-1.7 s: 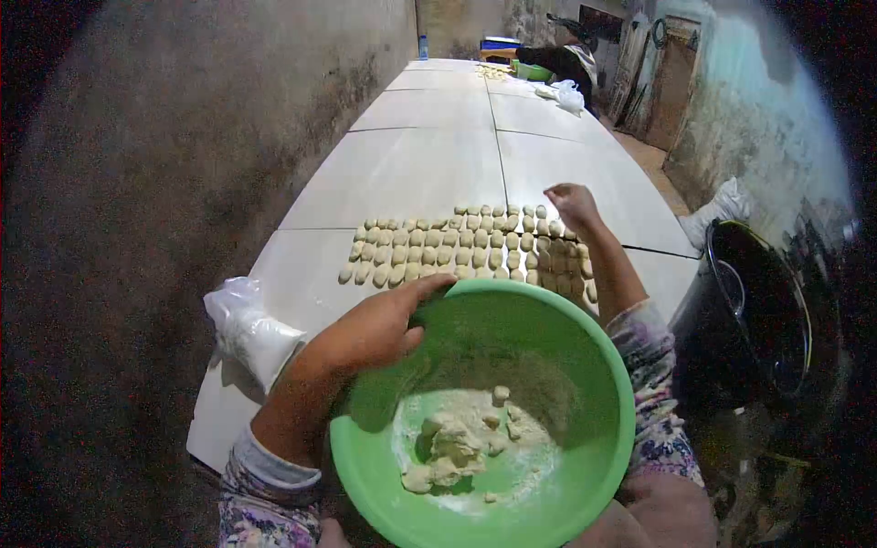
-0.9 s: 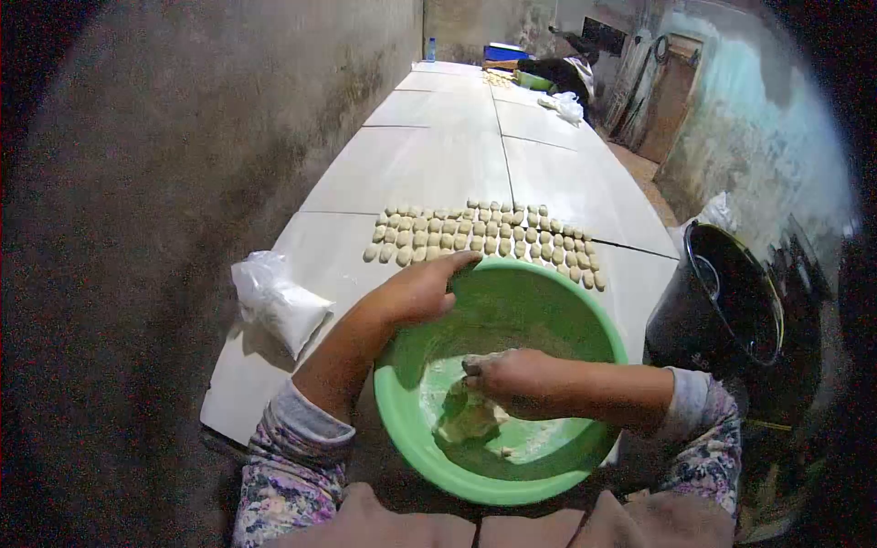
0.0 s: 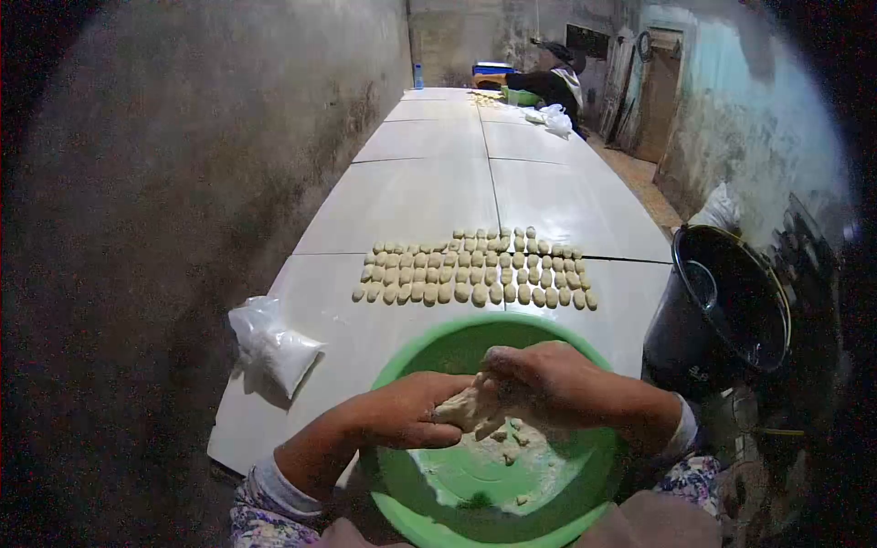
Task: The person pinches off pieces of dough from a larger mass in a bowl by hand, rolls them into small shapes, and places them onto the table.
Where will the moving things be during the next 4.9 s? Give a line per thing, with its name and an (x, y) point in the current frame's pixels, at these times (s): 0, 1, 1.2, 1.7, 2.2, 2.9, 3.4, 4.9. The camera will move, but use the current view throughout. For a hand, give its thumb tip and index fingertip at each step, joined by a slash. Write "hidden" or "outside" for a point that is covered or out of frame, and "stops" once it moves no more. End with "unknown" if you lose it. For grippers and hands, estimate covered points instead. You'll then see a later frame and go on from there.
large dough mass: (470, 406) (463, 443) (462, 443) (469, 445) (473, 454) (475, 454) (465, 445) (468, 470)
left hand: (459, 437)/(488, 401) (461, 462)/(477, 451) (457, 453)/(465, 449) (453, 450)/(463, 448) (441, 455)/(461, 455) (445, 470)/(460, 437) (454, 436)/(455, 406) (449, 422)/(449, 401)
right hand: (495, 391)/(492, 375) (470, 456)/(469, 441) (489, 457)/(468, 447) (514, 458)/(478, 465) (538, 456)/(528, 456) (554, 430)/(540, 412) (517, 407)/(502, 404) (494, 381)/(483, 357)

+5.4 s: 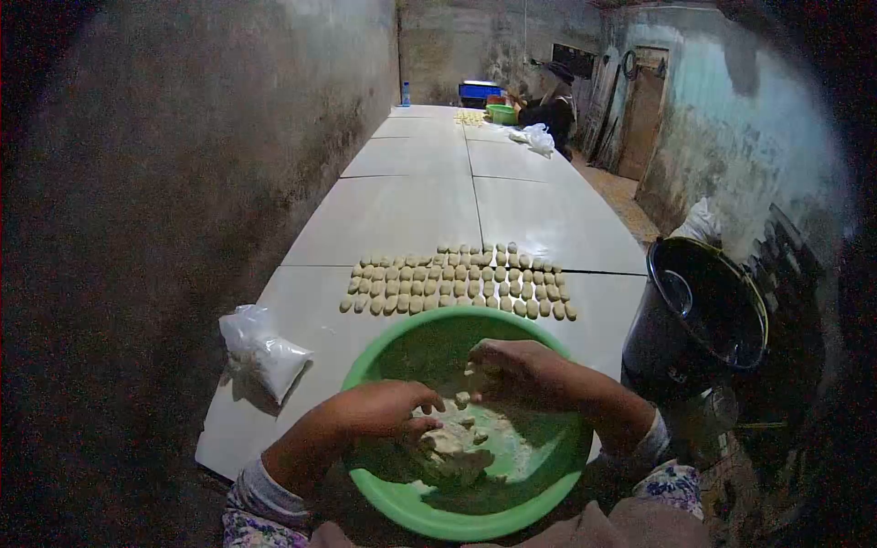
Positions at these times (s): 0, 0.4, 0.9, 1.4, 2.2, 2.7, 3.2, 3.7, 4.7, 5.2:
small dough piece: (473, 369) (471, 377) (469, 390) hidden hidden hidden (455, 379) hidden hidden hidden
left hand: (435, 424)/(436, 407) (436, 422)/(436, 406) (457, 406)/(466, 385) (460, 417)/(476, 410) (468, 435)/(445, 438) (426, 363)/(408, 404) (458, 392)/(471, 393) (464, 411)/(472, 351) (465, 425)/(452, 444) (401, 342)/(396, 390)
right hand: (477, 391)/(475, 371) (483, 387)/(461, 367) (486, 386)/(469, 382) (470, 424)/(465, 401) (502, 405)/(507, 395) (497, 444)/(492, 427) (481, 402)/(476, 367) (486, 415)/(464, 390) (486, 411)/(472, 396) (500, 432)/(474, 428)

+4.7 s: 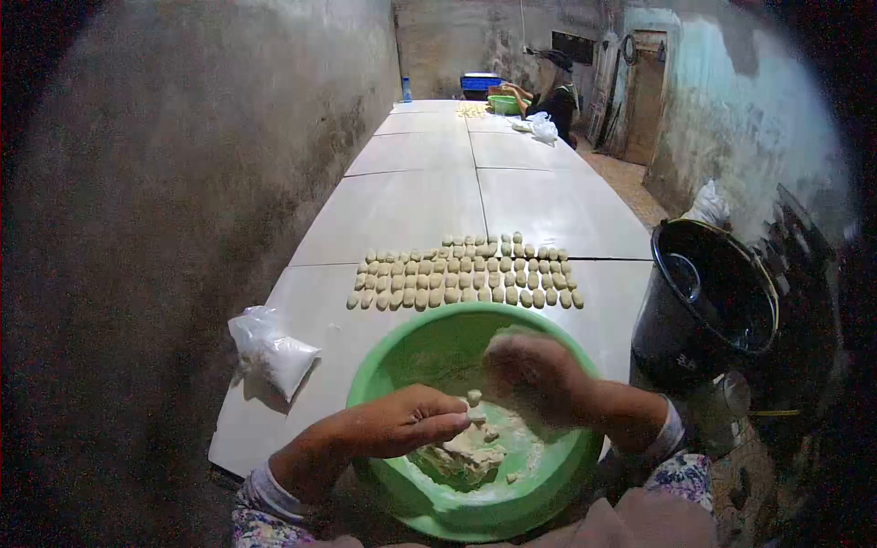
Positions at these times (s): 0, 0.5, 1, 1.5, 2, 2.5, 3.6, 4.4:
left hand: (464, 416)/(453, 436) (397, 335)/(395, 383) (440, 364)/(448, 389) (460, 402)/(476, 402) (463, 391)/(468, 407) (470, 404)/(472, 406) (467, 399)/(477, 393) (453, 391)/(468, 406)
right hand: (486, 402)/(471, 387) (503, 424)/(478, 420) (486, 395)/(488, 388) (487, 399)/(472, 382) (487, 408)/(474, 384) (487, 410)/(470, 390) (481, 391)/(471, 375) (483, 389)/(470, 380)

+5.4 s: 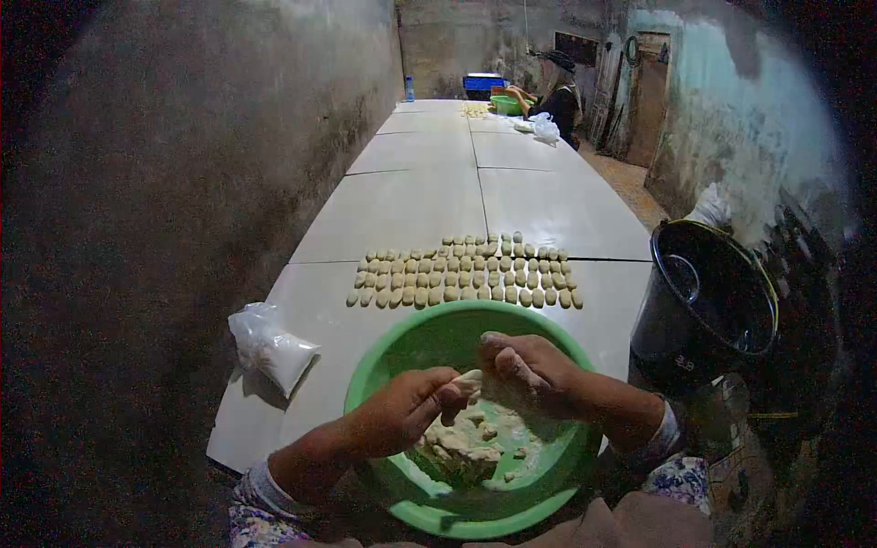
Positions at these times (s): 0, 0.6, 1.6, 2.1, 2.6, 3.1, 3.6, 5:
small dough piece: (469, 379) (466, 397) hidden hidden hidden hidden hidden hidden
left hand: (460, 384)/(455, 405) (467, 397)/(473, 415) (460, 474)/(465, 374) (383, 454)/(443, 322) (331, 455)/(449, 333) (351, 411)/(453, 346) (375, 379)/(424, 312) (462, 343)/(478, 351)
right hand: (486, 358)/(483, 364) (468, 403)/(467, 390) outside/(402, 467) (438, 474)/(413, 311) outside/(400, 369) (422, 437)/(420, 319) (432, 376)/(412, 308) (484, 368)/(456, 327)

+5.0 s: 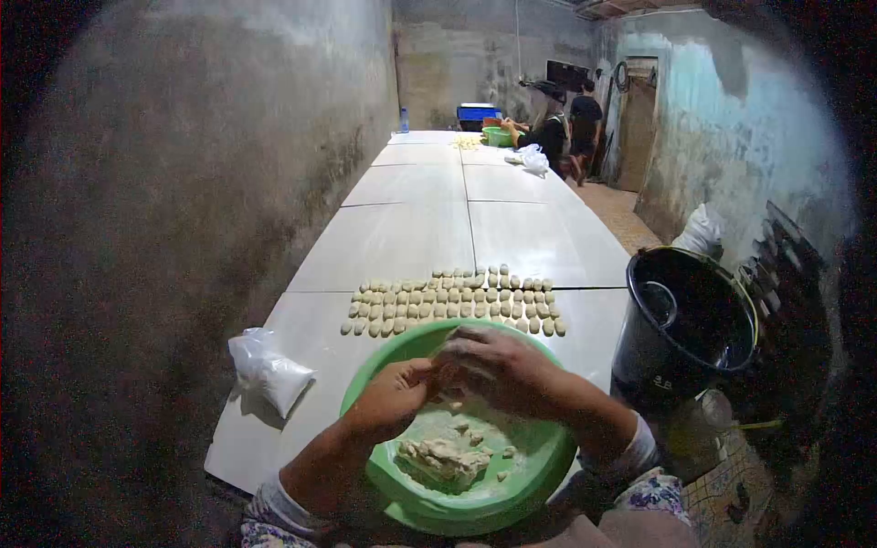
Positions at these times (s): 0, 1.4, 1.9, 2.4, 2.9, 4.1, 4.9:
left hand: (446, 368)/(461, 375) (422, 382)/(432, 399) (429, 385)/(439, 391) (423, 381)/(436, 389) (429, 385)/(433, 402) (431, 389)/(439, 404) (435, 391)/(436, 410)
right hand: (467, 390)/(441, 354) (443, 384)/(421, 367) (436, 385)/(417, 365) (441, 387)/(424, 361) (440, 389)/(425, 371) (441, 391)/(439, 378) (438, 393)/(440, 381)

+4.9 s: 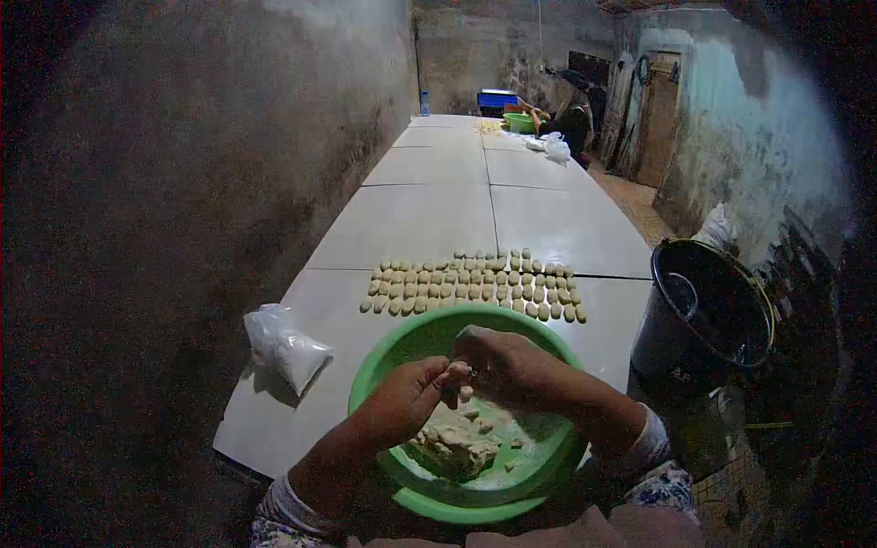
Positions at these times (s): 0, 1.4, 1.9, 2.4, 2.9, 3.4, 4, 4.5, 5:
small dough piece: (460, 370) (466, 360) hidden hidden hidden (449, 356) (453, 355) (523, 261) (548, 248)
left hand: (461, 370)/(459, 391) (452, 372)/(454, 389) (449, 366)/(464, 370) (448, 368)/(461, 376) (433, 349)/(463, 359) (447, 359)/(459, 354) (454, 361)/(462, 363) (403, 335)/(391, 312) (396, 317)/(416, 318)
right hand: (463, 373)/(465, 361) (471, 361)/(465, 363) (462, 363)/(451, 328) (458, 384)/(431, 329) (469, 358)/(464, 345) (465, 370)/(456, 346) (470, 354)/(460, 342) (539, 266)/(527, 249) (548, 238)/(551, 235)

